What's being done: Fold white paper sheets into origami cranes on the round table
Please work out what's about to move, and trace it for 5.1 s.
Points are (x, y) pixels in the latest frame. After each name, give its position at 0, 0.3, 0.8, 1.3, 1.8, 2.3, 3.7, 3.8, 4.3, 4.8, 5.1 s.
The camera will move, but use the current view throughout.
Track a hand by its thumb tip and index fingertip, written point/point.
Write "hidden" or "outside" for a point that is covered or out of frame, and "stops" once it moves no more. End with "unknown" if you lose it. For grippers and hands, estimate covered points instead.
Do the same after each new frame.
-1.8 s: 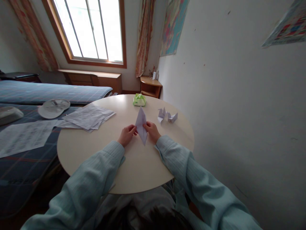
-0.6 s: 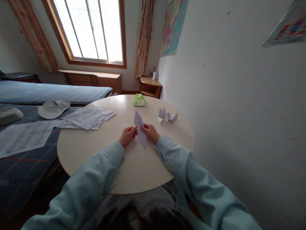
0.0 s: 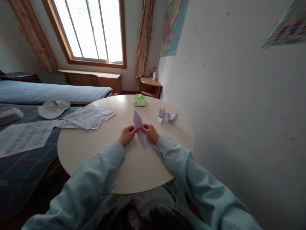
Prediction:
left hand: (140, 128)/(136, 133) (140, 128)/(136, 134) (140, 128)/(138, 133) (140, 128)/(137, 133) (139, 128)/(138, 133) (139, 128)/(137, 133) (138, 129)/(139, 128) stops

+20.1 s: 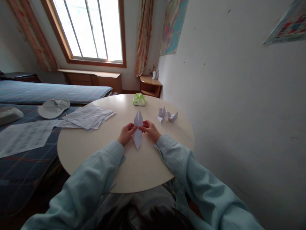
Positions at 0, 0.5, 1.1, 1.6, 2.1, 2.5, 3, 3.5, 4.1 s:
left hand: (139, 127)/(137, 127) (137, 125)/(138, 127) (139, 128)/(137, 120) (139, 129)/(139, 121) (139, 128)/(139, 126) (137, 126)/(137, 126) (136, 125)/(134, 126) stops

